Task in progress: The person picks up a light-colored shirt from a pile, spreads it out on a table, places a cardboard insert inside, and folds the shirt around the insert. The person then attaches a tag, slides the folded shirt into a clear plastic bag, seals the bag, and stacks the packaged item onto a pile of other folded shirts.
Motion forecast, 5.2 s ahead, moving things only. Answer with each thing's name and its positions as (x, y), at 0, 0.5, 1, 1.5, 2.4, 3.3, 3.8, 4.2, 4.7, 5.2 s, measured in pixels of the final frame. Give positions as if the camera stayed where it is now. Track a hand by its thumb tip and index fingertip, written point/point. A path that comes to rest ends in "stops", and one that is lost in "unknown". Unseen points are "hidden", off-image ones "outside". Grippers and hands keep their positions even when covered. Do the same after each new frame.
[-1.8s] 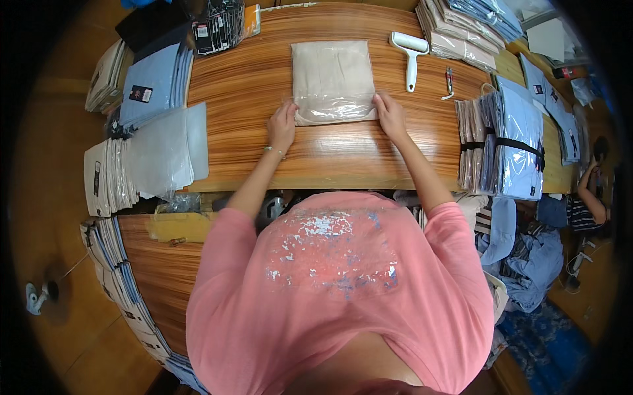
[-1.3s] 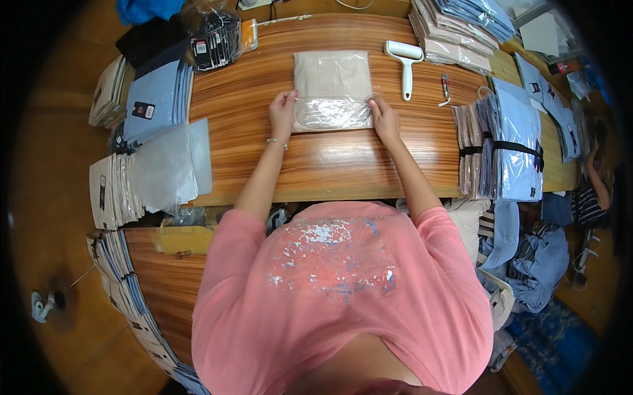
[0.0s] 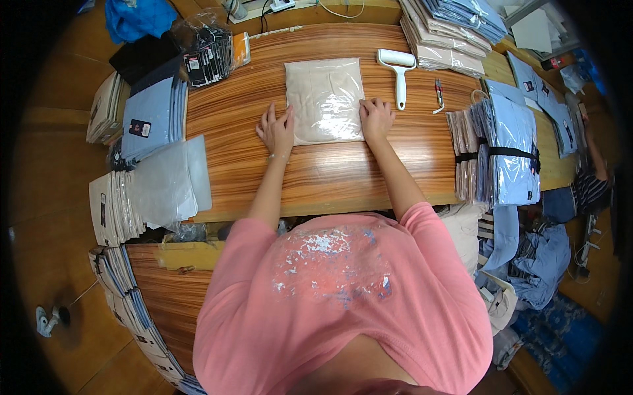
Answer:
beige shirt in clear plastic bag: (325, 102) (326, 102) (322, 75) (329, 119) (331, 120) (281, 166) (88, 112) (99, 115) (105, 104) (105, 104)
left hand: (292, 116)/(288, 103) (290, 123)/(280, 106) (284, 83)/(271, 76) (317, 85)/(308, 76) (319, 88)/(311, 78) (256, 186)/(244, 173) (76, 142)/(73, 150) (85, 139)/(84, 145) (175, 65)/(136, 62) (404, 209)/(422, 194)
right hand: (362, 108)/(362, 102) (366, 119)/(373, 101) (368, 75)/(367, 63) (324, 82)/(326, 70) (322, 89)/(325, 78) (298, 142)/(291, 128) (262, 121)/(260, 103) (252, 130)/(248, 111) (244, 119)/(249, 105) (487, 250)/(477, 245)

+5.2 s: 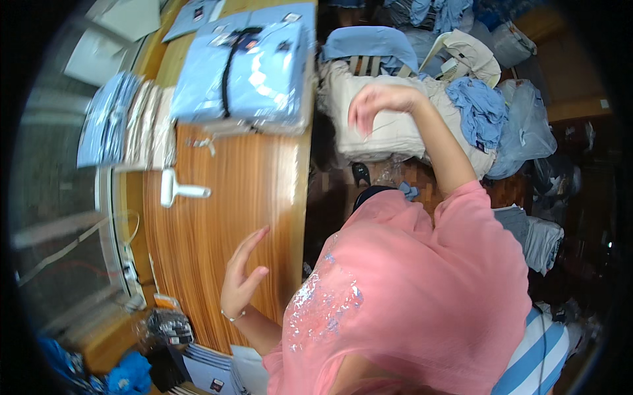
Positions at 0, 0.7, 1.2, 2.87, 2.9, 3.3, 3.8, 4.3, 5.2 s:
cream long-sleeved shirt: (376, 123) (379, 120) (386, 115) (379, 103) (378, 103) (380, 111) (383, 114) (397, 88) (396, 116)
left hand: (268, 267)/(263, 233) (390, 92)/(391, 89) (407, 84)/(408, 82) (366, 109)/(364, 105) (366, 109)/(364, 106) (390, 129)/(392, 127) (363, 145)/(356, 133) (326, 78)/(329, 74) (345, 162)/(343, 162)
right hand: (359, 115)/(354, 126) (400, 94)/(401, 95) (408, 92)/(408, 92) (397, 105)/(397, 101) (397, 106)/(397, 102) (387, 98)/(382, 96) (407, 80)/(404, 78) (465, 62)/(462, 59) (458, 124)/(455, 126)

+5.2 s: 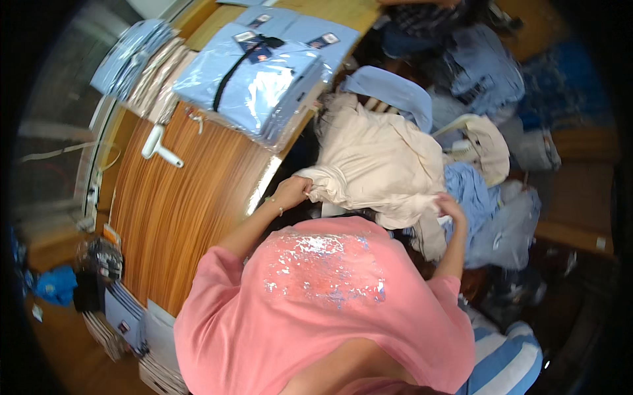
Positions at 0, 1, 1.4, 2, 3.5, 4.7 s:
cream long-sleeved shirt: (378, 170) (145, 224) (83, 233) (109, 292) (124, 247) (146, 222)
left hand: (306, 193)/(305, 192) (56, 230)/(55, 219) (54, 270)/(53, 263) (63, 294)/(65, 290) (160, 288)/(152, 292) (180, 310)/(169, 313)
right hand: (435, 201)/(432, 201) outside (161, 21)/(158, 24) (106, 96)/(111, 92) (172, 133)/(174, 127) (206, 172)/(196, 158)

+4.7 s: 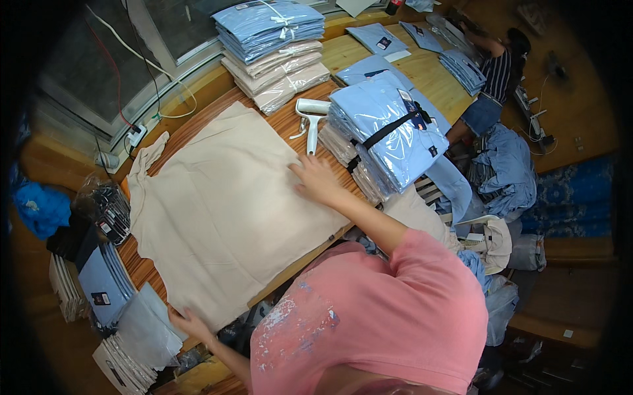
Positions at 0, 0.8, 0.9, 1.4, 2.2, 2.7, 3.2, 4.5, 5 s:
cream long-sleeved shirt: (232, 207) (203, 241) (196, 236) (181, 253) (166, 297) stops
cardboard insert sheet: hidden hidden hidden hidden (170, 346) (171, 352) (142, 362) (186, 256) (183, 264)
left hand: (185, 309)/(169, 307) (134, 250)/(130, 249) (132, 245)/(128, 245) (175, 265)/(159, 257) (176, 334)/(172, 335) (177, 344)/(176, 344) (139, 356)/(136, 358) (172, 304)/(154, 299) (203, 290)/(185, 284)
right hand: (295, 186)/(292, 167) (235, 125)/(229, 114) (236, 116)/(233, 103) (269, 161)/(264, 141) (276, 200)/(271, 176) (214, 267)/(201, 258) (152, 314)/(142, 309) (204, 238)/(200, 228) (205, 243)/(195, 223)

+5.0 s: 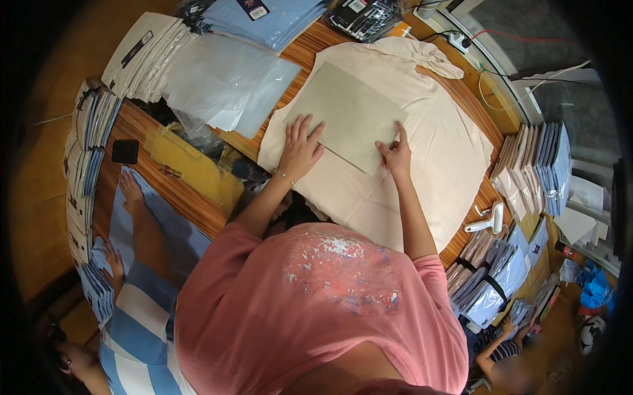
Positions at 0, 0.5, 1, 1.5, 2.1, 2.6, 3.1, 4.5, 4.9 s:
cream long-sleeved shirt: (388, 146) (388, 146) (386, 158) (430, 163) (423, 154) (406, 168) (383, 152) (392, 171) (406, 175)
cardboard insert sheet: (346, 117) (302, 135) stops
left hand: (321, 146)/(323, 123) (321, 158)/(320, 141) (288, 173)/(301, 176) (342, 119)/(335, 87) (380, 126)/(384, 120) (363, 157)/(370, 151) (322, 130)/(319, 104) (323, 101)/(300, 74) (361, 57)/(359, 53)
right hand: (379, 143)/(394, 126) (392, 149)/(405, 135) (416, 265)/(421, 268) (461, 240)/(460, 234) (474, 213)/(470, 205) (424, 234)/(442, 228) (409, 79)/(414, 84) (467, 197)/(468, 189) (487, 189)/(487, 187)

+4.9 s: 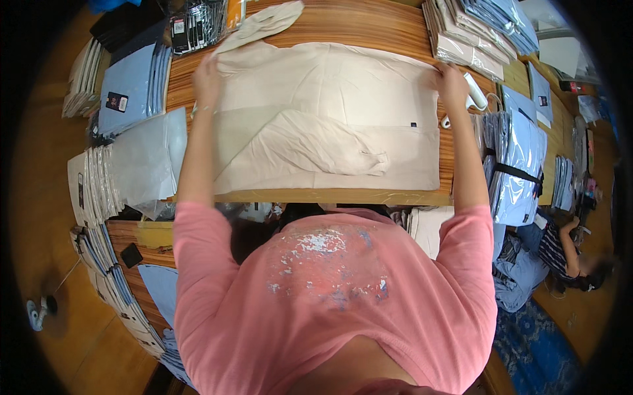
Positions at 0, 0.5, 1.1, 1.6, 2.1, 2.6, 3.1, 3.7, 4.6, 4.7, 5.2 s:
cream long-sleeved shirt: (324, 120) (317, 148) (269, 162) (299, 151) (313, 144) (324, 147) (310, 152) (298, 147) (289, 145) stops
left hand: (216, 57)/(216, 55) (216, 173)/(219, 167) (203, 140)/(205, 130) (248, 120)/(251, 130) (250, 132)/(239, 110) (321, 157)/(318, 128) (357, 138)/(365, 138) (378, 178)/(364, 151) (234, 162)/(233, 156) (235, 160)/(234, 155) (228, 155)/(228, 152)
right hand: (439, 71)/(439, 69) (444, 163)/(438, 154) (261, 156)/(261, 142) (385, 130)/(388, 137) (424, 125)/(430, 125) (423, 143)/(436, 142) (390, 168)/(383, 143) (398, 125)/(385, 113) (280, 96)/(286, 91) (280, 96)/(285, 92) (268, 90)/(269, 87)

